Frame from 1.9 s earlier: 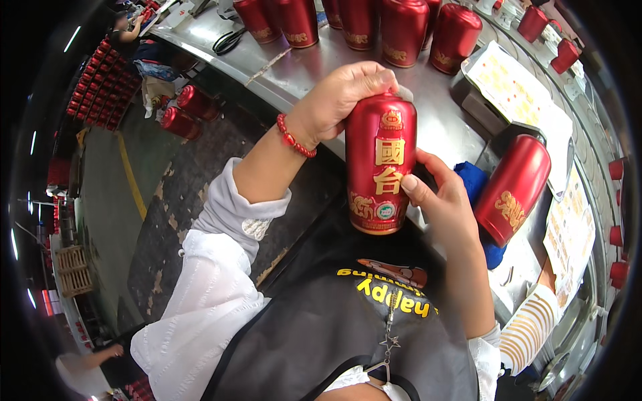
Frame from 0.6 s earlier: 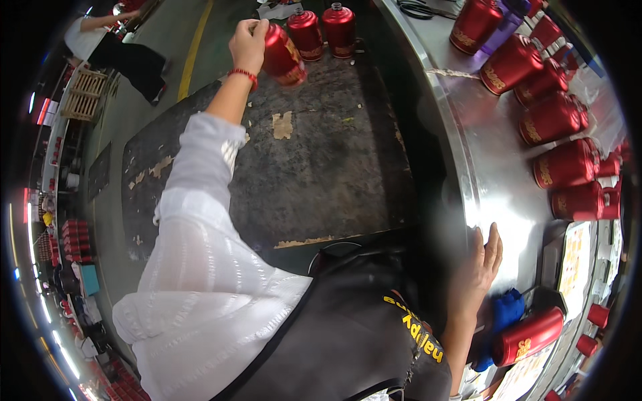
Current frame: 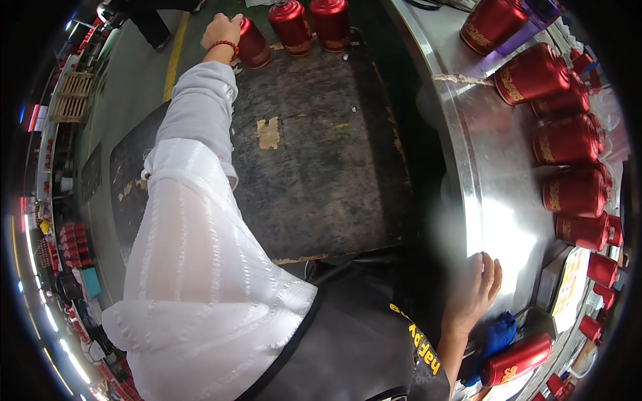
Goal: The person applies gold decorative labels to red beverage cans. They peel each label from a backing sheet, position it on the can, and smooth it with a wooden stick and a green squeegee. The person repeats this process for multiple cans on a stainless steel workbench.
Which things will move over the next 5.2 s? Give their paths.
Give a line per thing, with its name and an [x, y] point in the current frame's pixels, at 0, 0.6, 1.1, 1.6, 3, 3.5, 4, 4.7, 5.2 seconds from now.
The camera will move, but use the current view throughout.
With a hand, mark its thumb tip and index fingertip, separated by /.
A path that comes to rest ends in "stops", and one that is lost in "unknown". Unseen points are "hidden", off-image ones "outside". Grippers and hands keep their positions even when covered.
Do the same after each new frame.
red bottle with gold lettering: [251, 44] [262, 55] stops
red bottle with gold lettering: [517, 360] [517, 360] [517, 360] [518, 357] [518, 350] stops
thin gold label strip: hidden hidden hidden [466, 375] [469, 390] outside [471, 399] [471, 393] [481, 393]
dark green squeegee: hidden hidden hidden hidden hidden outside outside [482, 394] [485, 397]
left hand: [241, 15]/[225, 19] outside [512, 358]/[536, 341] [477, 359]/[530, 346] outside/[481, 400] outside [471, 400]/outside [483, 395]/[473, 399] [482, 359]/[519, 342]
right hand: [473, 276]/[479, 255] [458, 275]/[469, 255] [470, 398]/[483, 396] [473, 385]/[483, 378] [470, 391]/[473, 392] outside [476, 400]/[480, 400] [474, 393]/[473, 392] [482, 389]/[476, 389]

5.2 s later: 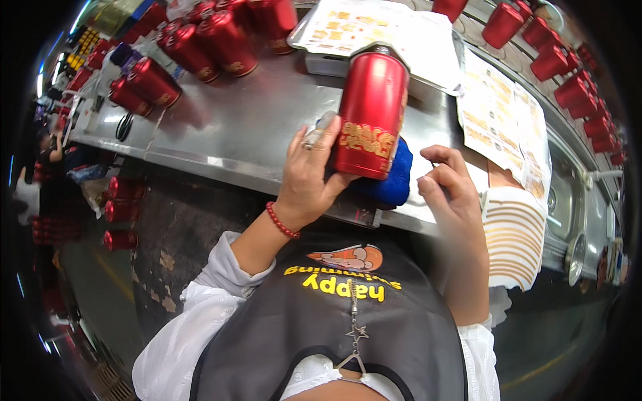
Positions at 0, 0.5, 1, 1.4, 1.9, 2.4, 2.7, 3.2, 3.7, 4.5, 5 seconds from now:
thin gold label strip: [430, 182] [427, 163] [462, 191] [430, 202] [396, 194] hidden hidden hidden hidden [389, 187] [375, 184]
dark green squeegee: [447, 174] [446, 171] [486, 191] [480, 188] [473, 185] [467, 182] [463, 177] [464, 175] [454, 183] [435, 176] [431, 170]
left hand: [360, 175]/[336, 116] [362, 179]/[340, 123] [432, 216]/[433, 220] [405, 222]/[405, 218] [378, 209]/[392, 162] [345, 174]/[346, 104] [375, 149]/[400, 116] [387, 111]/[411, 93] [360, 180]/[361, 116] [347, 186]/[346, 132] [380, 212]/[392, 164]
right hand: [419, 180]/[424, 188] [425, 177]/[428, 185] [504, 165]/[490, 169] [480, 187]/[485, 167] [429, 210]/[432, 209] [453, 193]/[455, 198] [448, 188]/[452, 193] [447, 182]/[452, 188] [436, 198]/[439, 198] [402, 210]/[407, 198] [396, 206]/[395, 194]

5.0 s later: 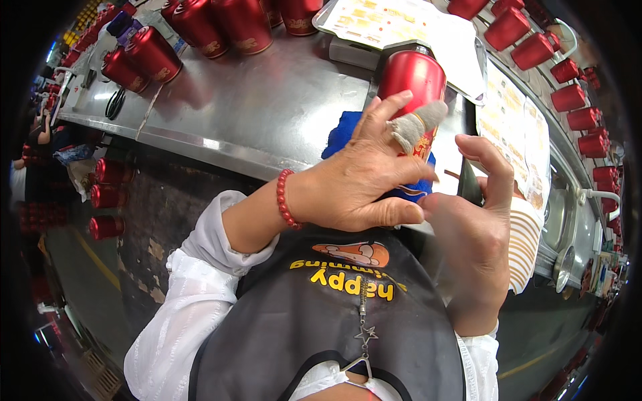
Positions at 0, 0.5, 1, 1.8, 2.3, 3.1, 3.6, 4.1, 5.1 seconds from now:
thin gold label strip: [411, 190] [402, 180] [403, 177] [409, 180] [414, 182] [416, 182] [412, 180] stops
dark green squeegee: [468, 183] [447, 173] [452, 176] [460, 183] [461, 184] [463, 184] [457, 182] hidden hidden
left hand: [417, 220]/[428, 171] [372, 170]/[364, 167] [369, 165]/[359, 161] [369, 152]/[362, 132] [393, 165]/[366, 123] [392, 166]/[367, 121] [381, 161]/[367, 121] [379, 161]/[365, 117] [376, 159]/[365, 114]
right hand: [429, 213]/[432, 204] [426, 192]/[431, 192] [435, 191]/[440, 197] [445, 194]/[448, 200] stops

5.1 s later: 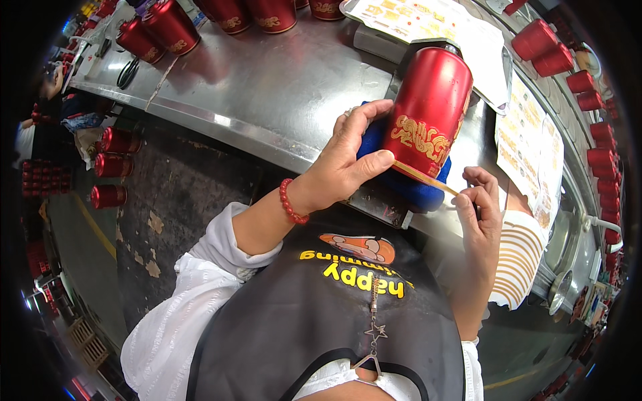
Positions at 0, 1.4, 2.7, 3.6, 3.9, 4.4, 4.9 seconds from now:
dark green squeegee: hidden hidden [474, 211] [470, 210] [469, 206] [462, 202] [479, 207]
left hand: [392, 155]/[385, 106] [405, 161]/[388, 105] [386, 191]/[402, 197] [409, 179]/[429, 170] [371, 176]/[386, 180] [403, 175]/[436, 165] [402, 162]/[396, 101]
right hand: [457, 197]/[459, 204] [469, 207]/[467, 214] [457, 206]/[459, 215] [453, 202]/[455, 209] [450, 198]/[453, 205] [445, 195]/[448, 201] [460, 198]/[464, 203]

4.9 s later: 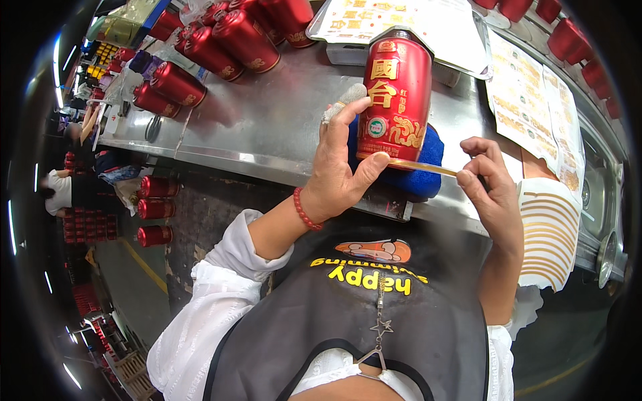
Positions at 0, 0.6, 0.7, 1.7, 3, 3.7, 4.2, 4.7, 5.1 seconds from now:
thin gold label strip: [415, 165] [423, 170] [417, 167] [399, 164] [425, 171] [417, 169] [400, 165] [395, 163] [386, 162]
dark green squeegee: [481, 181] [472, 184] [471, 184] [458, 176] hidden [459, 179] [452, 176] [447, 176] [446, 181]
left hand: [383, 155]/[362, 101] [396, 165]/[412, 147] [395, 165]/[406, 144] [377, 165]/[374, 138] [388, 178]/[413, 175] [383, 182]/[402, 180] [367, 176]/[374, 164] [395, 168]/[393, 124] [377, 167]/[357, 114]
right hand: [457, 176]/[465, 181] [450, 180]/[456, 183] [449, 180]/[455, 184] [435, 173]/[445, 179] [432, 168]/[439, 176] [434, 174]/[444, 180] [425, 168]/[435, 173] [421, 171]/[433, 177] [422, 175]/[431, 173]

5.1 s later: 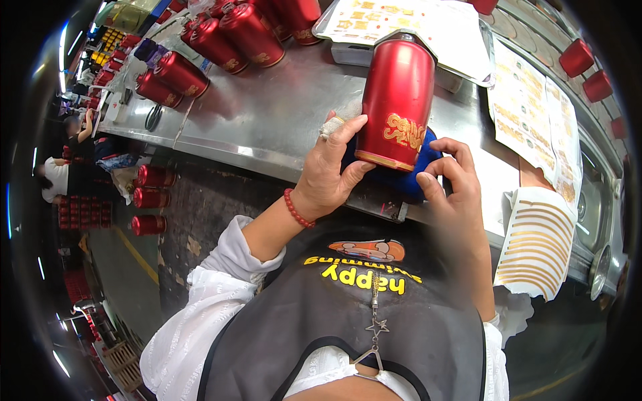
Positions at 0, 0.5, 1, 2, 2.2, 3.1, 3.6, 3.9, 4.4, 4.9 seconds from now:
thin gold label strip: [384, 161] [395, 166] [398, 166] [393, 164] [384, 161] [398, 165] [379, 159] [396, 165] [391, 161] [388, 161]
left hand: [375, 166]/[359, 113] [392, 155]/[362, 96] [395, 152]/[363, 93] [384, 153]/[361, 97] [390, 168]/[367, 106] [379, 165]/[388, 152] [397, 158]/[386, 94] [368, 177]/[382, 171] [383, 161]/[376, 110] [383, 165]/[371, 109]
right hand: [420, 176]/[428, 176] [415, 191]/[414, 164] stops

